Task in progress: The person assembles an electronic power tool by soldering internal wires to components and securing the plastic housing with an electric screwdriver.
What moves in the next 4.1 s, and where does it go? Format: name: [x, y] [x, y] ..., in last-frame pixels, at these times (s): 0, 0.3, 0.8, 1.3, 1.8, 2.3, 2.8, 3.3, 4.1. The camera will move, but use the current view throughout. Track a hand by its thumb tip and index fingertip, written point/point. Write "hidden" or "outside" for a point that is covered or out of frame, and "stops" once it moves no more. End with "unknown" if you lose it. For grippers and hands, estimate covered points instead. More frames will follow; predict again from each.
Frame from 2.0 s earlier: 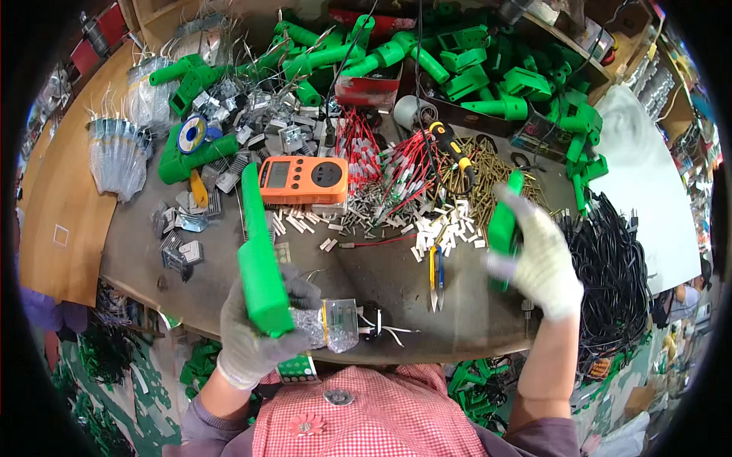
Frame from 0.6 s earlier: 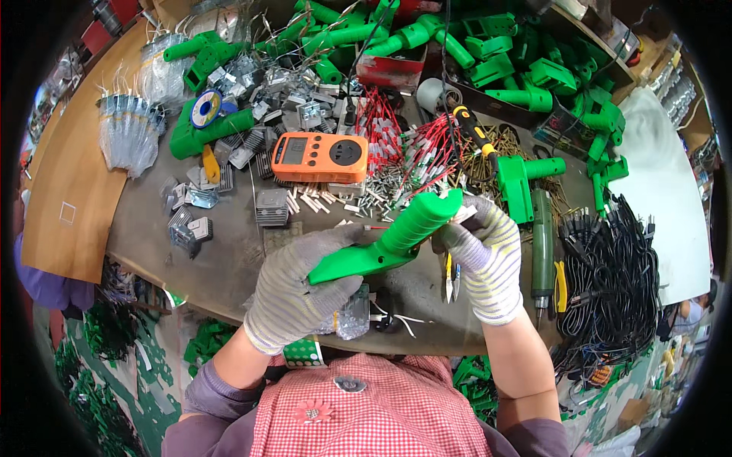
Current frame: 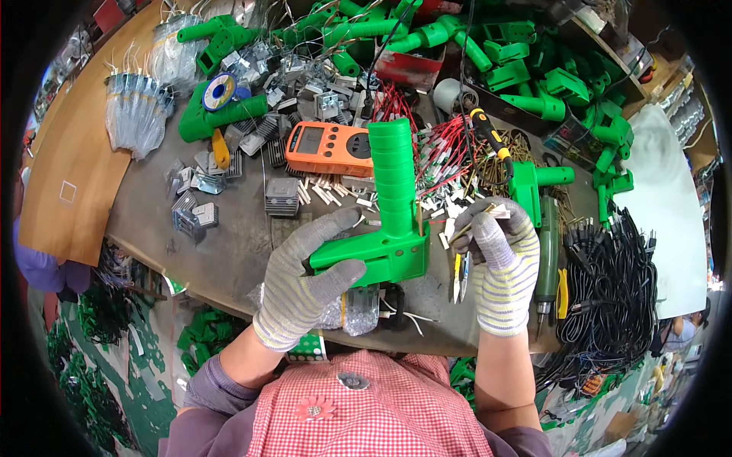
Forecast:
green plastic housing half: [391, 238] [392, 239] [384, 238] [390, 246] [395, 255] [450, 295] [422, 318] [424, 306] [406, 291]
bubble-wrapped metal heating blade: [355, 308] [355, 308] [355, 308] [355, 308] [355, 308] [291, 297] [284, 294] stops
long brass screw: [475, 221] [429, 236] [407, 238] [389, 227] [393, 234] [473, 296] [453, 321] [446, 308] [423, 290]
left hand: [361, 268]/[347, 216] [370, 276]/[355, 218] [374, 279]/[365, 226] [361, 271]/[344, 211] [363, 272]/[343, 208] [402, 333]/[412, 240] [376, 335]/[394, 242] stops
right hand: [474, 218]/[476, 211] [439, 235]/[440, 223] [406, 244]/[415, 236] [411, 234]/[427, 183] [481, 208]/[481, 178] [503, 305]/[497, 284] [465, 349]/[467, 315] [457, 338]/[458, 306] [450, 310]/[435, 285]

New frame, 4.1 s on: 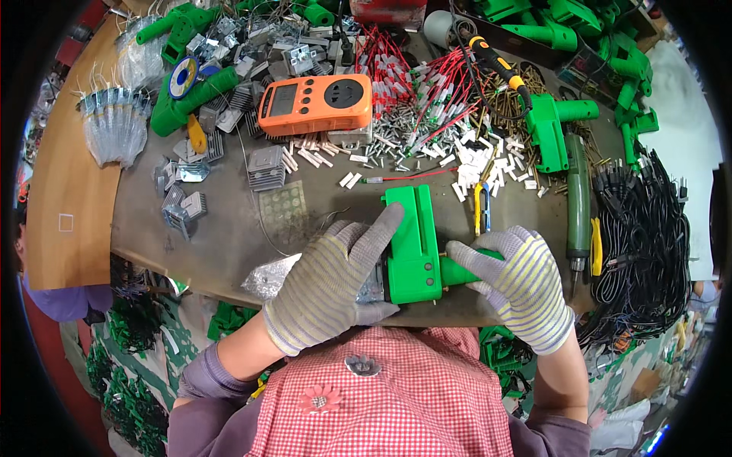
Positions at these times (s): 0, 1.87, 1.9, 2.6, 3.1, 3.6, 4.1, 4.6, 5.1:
olive green electric screwdriver: [578, 206] [554, 240] [553, 240] [545, 236] [539, 219] [553, 245] [545, 267] [548, 269] [542, 271]
bubble-wrapped metal heating blade: [278, 279] [273, 270] [272, 272] [263, 277] stops
left hand: [392, 307]/[400, 202] [400, 303]/[433, 192] [400, 303]/[432, 192] [391, 307]/[374, 250] stops
right hand: [476, 276]/[457, 248] [621, 225]/[596, 206] [620, 224]/[597, 206] [617, 222]/[593, 204] [590, 182]/[579, 175] [612, 218]/[598, 204] [610, 245]/[594, 232] [613, 249]/[596, 233] [611, 252]/[592, 250]

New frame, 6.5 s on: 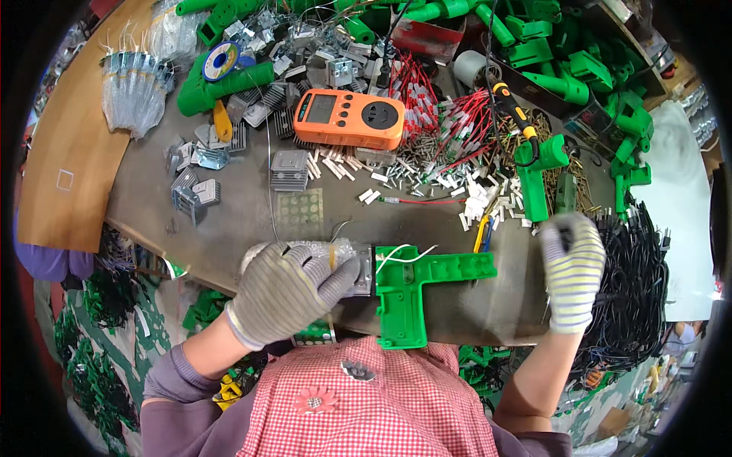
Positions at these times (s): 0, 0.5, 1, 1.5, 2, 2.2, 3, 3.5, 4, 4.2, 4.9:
green plastic housing half: [409, 281] [407, 293] [401, 290] [396, 294] [397, 301] [394, 306] [394, 306] [381, 307] stops
olive green electric screwdriver: [565, 200] [559, 235] stops
bubble-wrapped metal heating blade: [318, 263] [270, 266] stops
small component with red and black wires: hidden hidden hidden hidden [400, 205] [440, 230] [469, 293] [430, 291] [423, 291] [422, 290] [409, 264]
left hand: [335, 310]/[342, 271] [380, 225]/[386, 201] [426, 148]/[426, 123] [431, 169]/[433, 151] [385, 221]/[388, 188] [404, 275]/[409, 237] [399, 309]/[378, 283] [417, 258]/[420, 245] [417, 262]/[414, 243] [417, 261]/[415, 244] [396, 254]/[402, 250]
right hand: [542, 232]/[550, 225] [445, 173]/[441, 160] [444, 279]/[441, 273] [422, 284]/[420, 275] [415, 279]/[414, 254] [427, 245]/[420, 235] [473, 300]/[479, 289] [431, 294]/[426, 287] [429, 304]/[427, 290] [428, 306]/[424, 292] [413, 278]/[421, 276]

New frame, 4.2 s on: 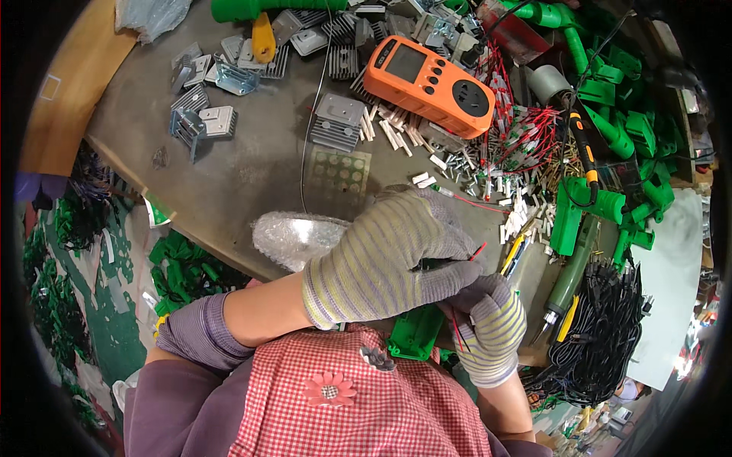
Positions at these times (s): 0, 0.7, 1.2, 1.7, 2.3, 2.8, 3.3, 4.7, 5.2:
green plastic housing half: [420, 316] [425, 314] [432, 312] [431, 308] [443, 327] [461, 318] [439, 334] [422, 308] [418, 322]
bubble-wrapped metal heating blade: [301, 239] [301, 239] [301, 239] [301, 239] [387, 308] [253, 278] [244, 283] [320, 275] [320, 275]
small component with red and black wires: [453, 297] [452, 269] [456, 268] [451, 278] [469, 331] [472, 325] [465, 330] [443, 270] [444, 280]
left hand: [468, 272]/[465, 250] [457, 263]/[461, 258] [412, 296]/[404, 279] [436, 252]/[433, 252] [364, 288]/[402, 252] [393, 318]/[416, 284] [396, 319]/[419, 286] [441, 258]/[432, 243] [412, 300]/[418, 287]
right hand: [445, 310]/[449, 296] [441, 278]/[453, 280] [442, 293]/[463, 276] [443, 281]/[458, 274] [433, 312]/[461, 247] [436, 322]/[443, 288] [440, 332]/[441, 290] [464, 299]/[489, 277] [432, 309]/[444, 292]

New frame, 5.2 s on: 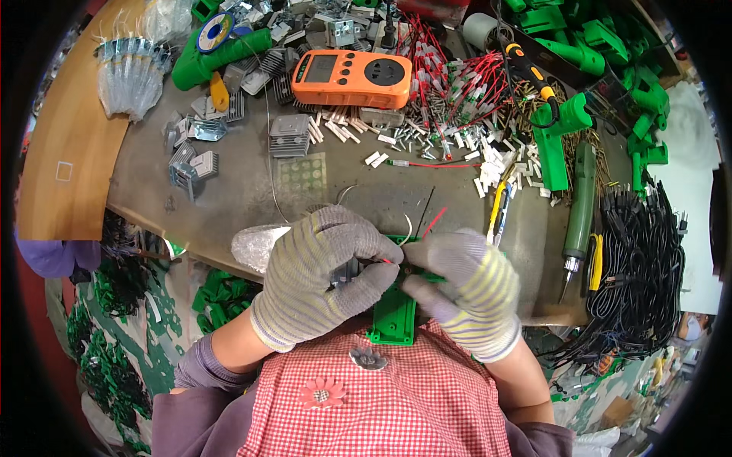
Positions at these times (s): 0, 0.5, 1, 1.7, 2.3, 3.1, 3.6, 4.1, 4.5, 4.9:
small component with red and black wires: [412, 246] [424, 252] [427, 251] [421, 239] [429, 228] [420, 232] [420, 244] [427, 238] stops
left hand: [383, 271]/[383, 257] [393, 260]/[385, 244] [393, 260]/[386, 243] [388, 245]/[400, 228] [391, 232]/[401, 217] [393, 243]/[395, 232] [398, 248]/[396, 241] [405, 272]/[410, 266] [411, 278]/[413, 260] [410, 281]/[409, 261]
right hand: [411, 278]/[416, 258] [436, 252]/[437, 243] [439, 250]/[437, 240] [407, 262]/[415, 249] [389, 264]/[399, 256] [394, 263]/[408, 256] [421, 261]/[430, 244] [441, 272]/[445, 289] [436, 276]/[445, 282] [437, 282]/[447, 274]

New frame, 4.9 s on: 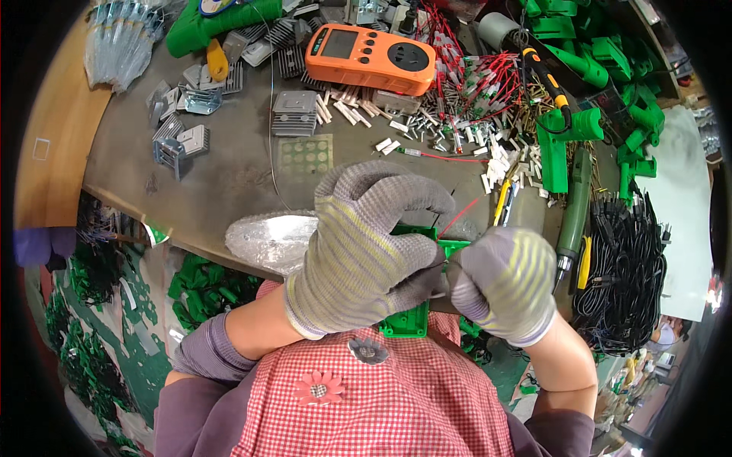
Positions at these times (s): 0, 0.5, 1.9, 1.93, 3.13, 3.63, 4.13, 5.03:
green plastic housing half: [409, 311] [409, 311] [409, 311] [409, 311] [409, 311] [423, 264] [429, 262] [405, 264]
bubble-wrapped metal heating blade: [273, 242] [273, 242] [273, 242] [273, 242] [273, 242] [284, 240] [280, 245] [321, 250]
small component with red and black wires: [446, 228] [445, 232] [447, 234] [446, 234] [449, 232] [427, 230] [433, 227] [414, 232]
small white insulating sleeve: hidden hidden hidden hidden [433, 253] [407, 246] [410, 246] [386, 240]
black power cord: hidden hidden hidden hidden hidden hidden [615, 284] [569, 246]
left hand: [424, 276]/[428, 255] [422, 274]/[426, 257] [419, 260]/[412, 247] [417, 259]/[410, 246] [406, 266]/[407, 247] [388, 254]/[393, 221] [393, 257]/[394, 214] [328, 278]/[353, 211]
right hand: [451, 277]/[459, 269] [445, 271]/[450, 276] [498, 194]/[499, 188] [499, 199]/[504, 192] [442, 258]/[450, 235] [584, 249]/[589, 237] [636, 292]/[646, 279] [614, 188]/[609, 183]

